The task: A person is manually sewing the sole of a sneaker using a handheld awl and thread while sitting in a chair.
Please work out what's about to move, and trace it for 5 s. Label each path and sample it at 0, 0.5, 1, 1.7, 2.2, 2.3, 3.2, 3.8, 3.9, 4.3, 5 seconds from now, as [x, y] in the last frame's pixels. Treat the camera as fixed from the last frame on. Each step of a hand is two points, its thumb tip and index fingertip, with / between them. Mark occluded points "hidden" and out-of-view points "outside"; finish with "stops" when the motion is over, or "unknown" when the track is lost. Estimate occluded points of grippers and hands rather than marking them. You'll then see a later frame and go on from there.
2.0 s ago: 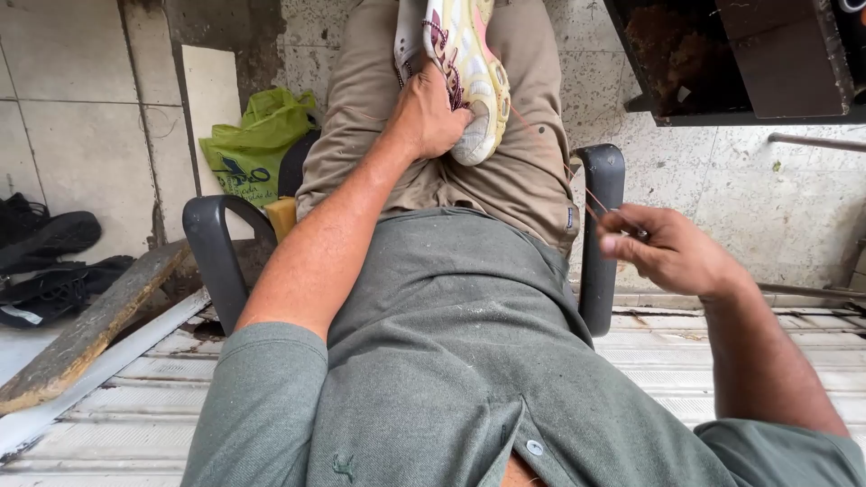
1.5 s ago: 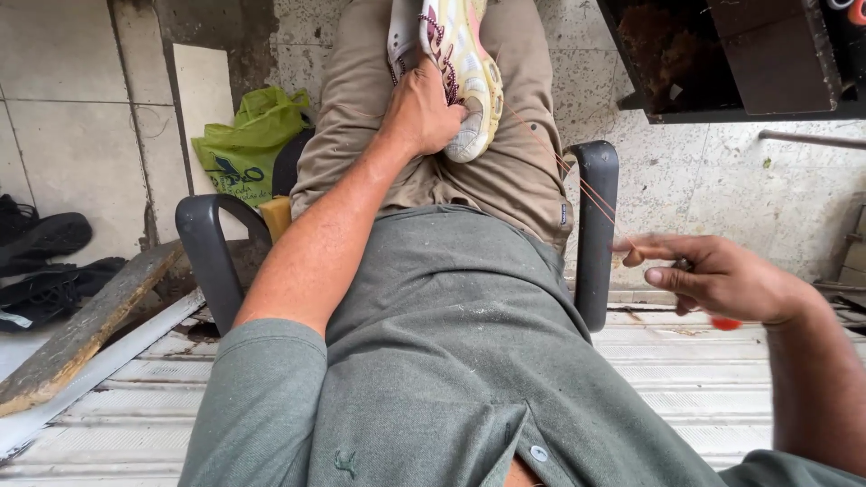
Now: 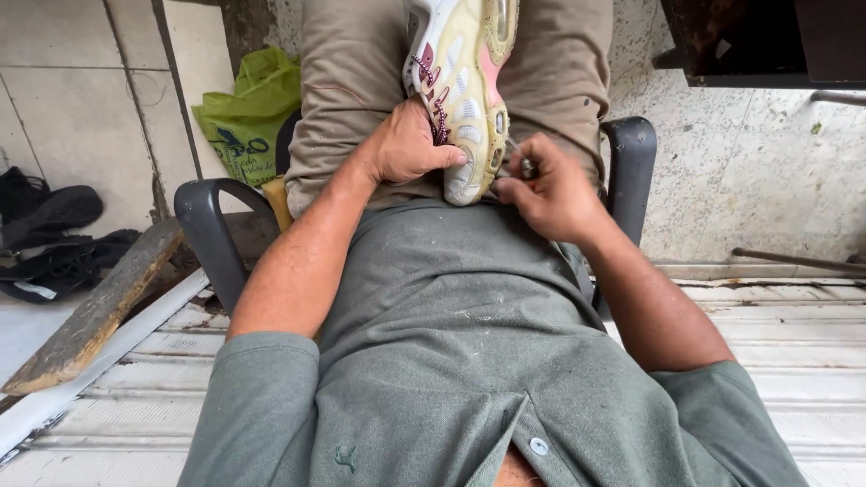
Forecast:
orange-handled awl: [529, 170] [583, 237] [566, 200] [566, 170] [555, 157] [550, 154] [552, 163] [547, 163] stops
right hand: [502, 184]/[513, 169] [575, 249]/[570, 189] [561, 214]/[556, 180] [573, 180]/[559, 158] [561, 168]/[543, 152] [556, 166]/[536, 147] [569, 180]/[551, 162] [561, 182]/[542, 161] [559, 184]/[541, 161] [560, 182]/[544, 166] [552, 185]/[542, 175]

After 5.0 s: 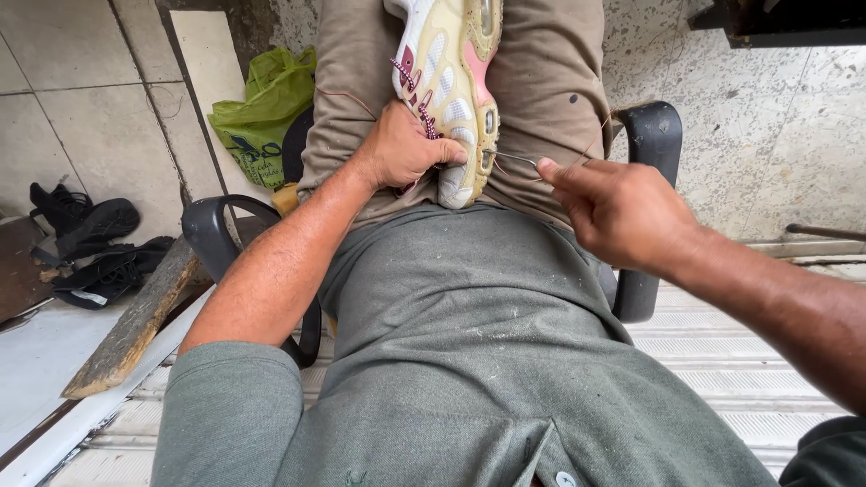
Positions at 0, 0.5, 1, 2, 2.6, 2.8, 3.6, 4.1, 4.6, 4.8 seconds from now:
white and yellow sneaker: [448, 89] [450, 90] [450, 87] [455, 78] [454, 109] [450, 105] [463, 79] [449, 84] [449, 84] [469, 68]
orange-handled awl: [544, 168] [545, 168] [548, 174] [531, 161] [518, 152] [582, 168] [609, 85] [603, 85] [602, 81] [618, 84]
thin brown thread: [503, 166] [503, 166] [503, 166] hidden hidden hidden hidden [320, 22] [395, 66] [377, 74]
left hand: [464, 155]/[458, 117] [472, 159]/[462, 122] [469, 155]/[461, 117] [474, 154]/[451, 109] [477, 154]/[447, 84] [473, 150]/[440, 87] [478, 120]/outside [257, 1]/outside [364, 63]/[374, 25] [462, 101]/[446, 84]
right hand: [556, 191]/[545, 180] [560, 195]/[548, 182] [564, 186]/[541, 173] [538, 183]/[533, 158] [496, 150]/[517, 151] [502, 146]/[518, 147] [574, 94]/[583, 88] [568, 95]/[575, 87] [559, 91]/[566, 83] [554, 91]/[565, 91]

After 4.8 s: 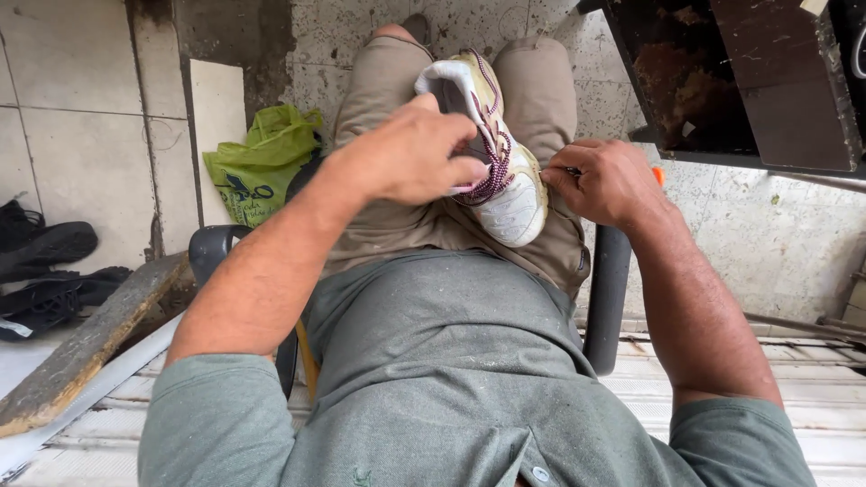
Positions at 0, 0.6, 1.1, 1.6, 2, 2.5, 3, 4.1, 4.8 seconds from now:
white and yellow sneaker: [491, 146] [479, 152] [473, 148] [473, 153] [473, 148] [477, 154] [473, 150] [472, 151] [460, 153]
orange-handled awl: [595, 173] [612, 198] [601, 215] [537, 199] [621, 204] [650, 266] [569, 255] [629, 335] [622, 202]
thin brown thread: [460, 138] [402, 146] [372, 149] [369, 158] [367, 165] [553, 222] [530, 208] [557, 264] [548, 204]
left hand: [486, 169]/[469, 156] [492, 197]/[495, 174] [482, 194]/[472, 174] [504, 181]/[483, 149] [490, 172]/[484, 151] [490, 170]/[489, 161] [491, 174]/[486, 160] [484, 178]/[475, 170] [474, 183]/[477, 175]
right hand: [547, 172]/[555, 174] [542, 188]/[554, 193] [542, 184]/[554, 195] [516, 205]/[523, 198] [518, 199]/[566, 200] [591, 265]/[608, 244] [538, 220]/[547, 211] [594, 358]/[571, 339] [604, 197]/[632, 153]

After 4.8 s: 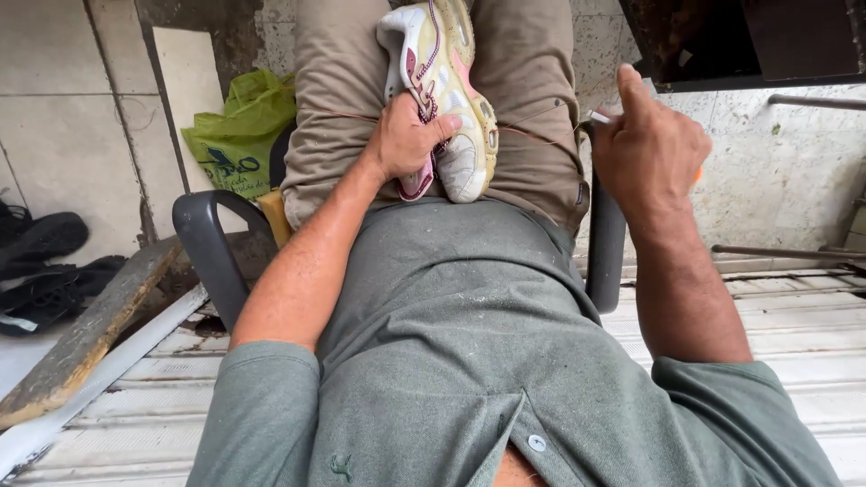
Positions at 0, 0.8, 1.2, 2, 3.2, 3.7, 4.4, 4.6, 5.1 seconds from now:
white and yellow sneaker: [444, 95] [449, 99] [449, 99] [448, 98] [459, 107] [454, 106] stops
orange-handled awl: [616, 126] [788, 210] [711, 198] [543, 171] [566, 110] [601, 200] [585, 184] [578, 174] [565, 172]
thin brown thread: [539, 138] [596, 140] [560, 141] [165, 133] hidden [554, 129] stops
left hand: [459, 120]/[462, 114] [390, 132]/[375, 120] [154, 126]/[159, 144] outside [468, 166]/[476, 127] [455, 166]/[469, 135] stops
right hand: [597, 124]/[624, 70] [805, 146]/[805, 129] [755, 176]/[791, 125] [477, 166]/[520, 153] [530, 129]/[550, 134] [604, 222]/[598, 191] [590, 200]/[578, 180] [595, 187]/[575, 177] [578, 183]/[561, 173]

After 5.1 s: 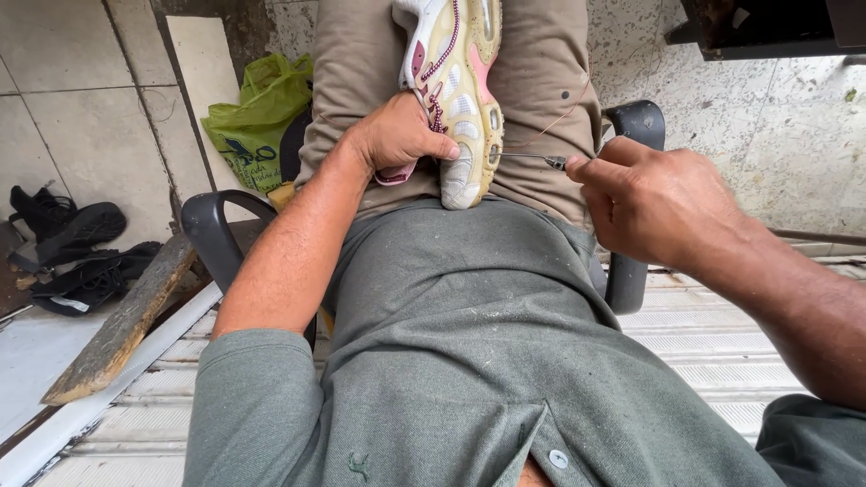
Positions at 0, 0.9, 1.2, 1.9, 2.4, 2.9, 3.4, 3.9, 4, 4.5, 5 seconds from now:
orange-handled awl: [574, 168] [558, 172] [560, 175] [559, 172] [561, 179] [552, 170] [541, 174] [539, 173] [537, 172] [594, 162] [614, 146]
left hand: [457, 156]/[471, 126] [472, 158]/[472, 108] [472, 159]/[476, 115] [467, 160]/[466, 117] [467, 158]/[461, 111] [463, 151]/[458, 113] [463, 151]/[457, 114] [471, 156]/[459, 113] [469, 156]/[458, 114] [484, 134]/[459, 92] [500, 140]/[493, 97]
right hand: [588, 180]/[570, 169] [553, 189]/[509, 155] [547, 193]/[518, 150] [569, 193]/[554, 167] [562, 193]/[546, 173] [561, 189]/[548, 174] [551, 190]/[535, 175] [556, 196]/[533, 172] [545, 199]/[525, 172] [524, 139]/[535, 141] [543, 127]/[562, 135]

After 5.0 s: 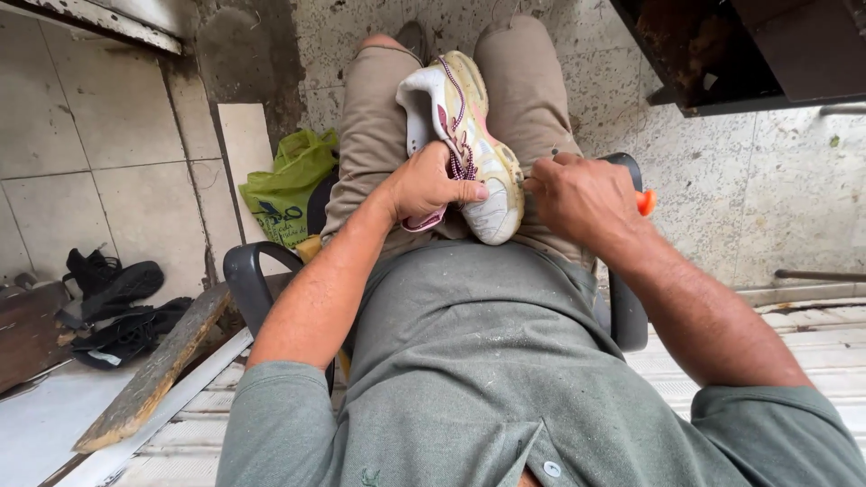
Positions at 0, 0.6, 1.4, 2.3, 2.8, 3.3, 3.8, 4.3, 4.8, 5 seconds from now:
orange-handled awl: [595, 193] [606, 169] [601, 168] [595, 195] [586, 200] [599, 187] [620, 214] [683, 221] [520, 240] [524, 240]
thin brown thread: hidden [432, 148] hidden hidden hidden [367, 152] [530, 179] [547, 189] [525, 185] [539, 183]
left hand: [495, 192]/[489, 159] [404, 139]/[393, 152] [501, 170]/[454, 161] [512, 188]/[510, 173] [494, 173]/[466, 170] [484, 163]/[471, 165] [491, 172]/[488, 155] [479, 169]/[471, 156] [471, 169]/[476, 157] [472, 168]/[479, 156]
right hand: [533, 181]/[550, 186] [541, 165]/[558, 168] [541, 166]/[554, 167] [527, 181]/[549, 182] [526, 174]/[546, 182] [500, 199]/[546, 193] [564, 208]/[548, 192] [622, 225]/[617, 212] [531, 230]/[538, 233] [566, 178]/[591, 162]

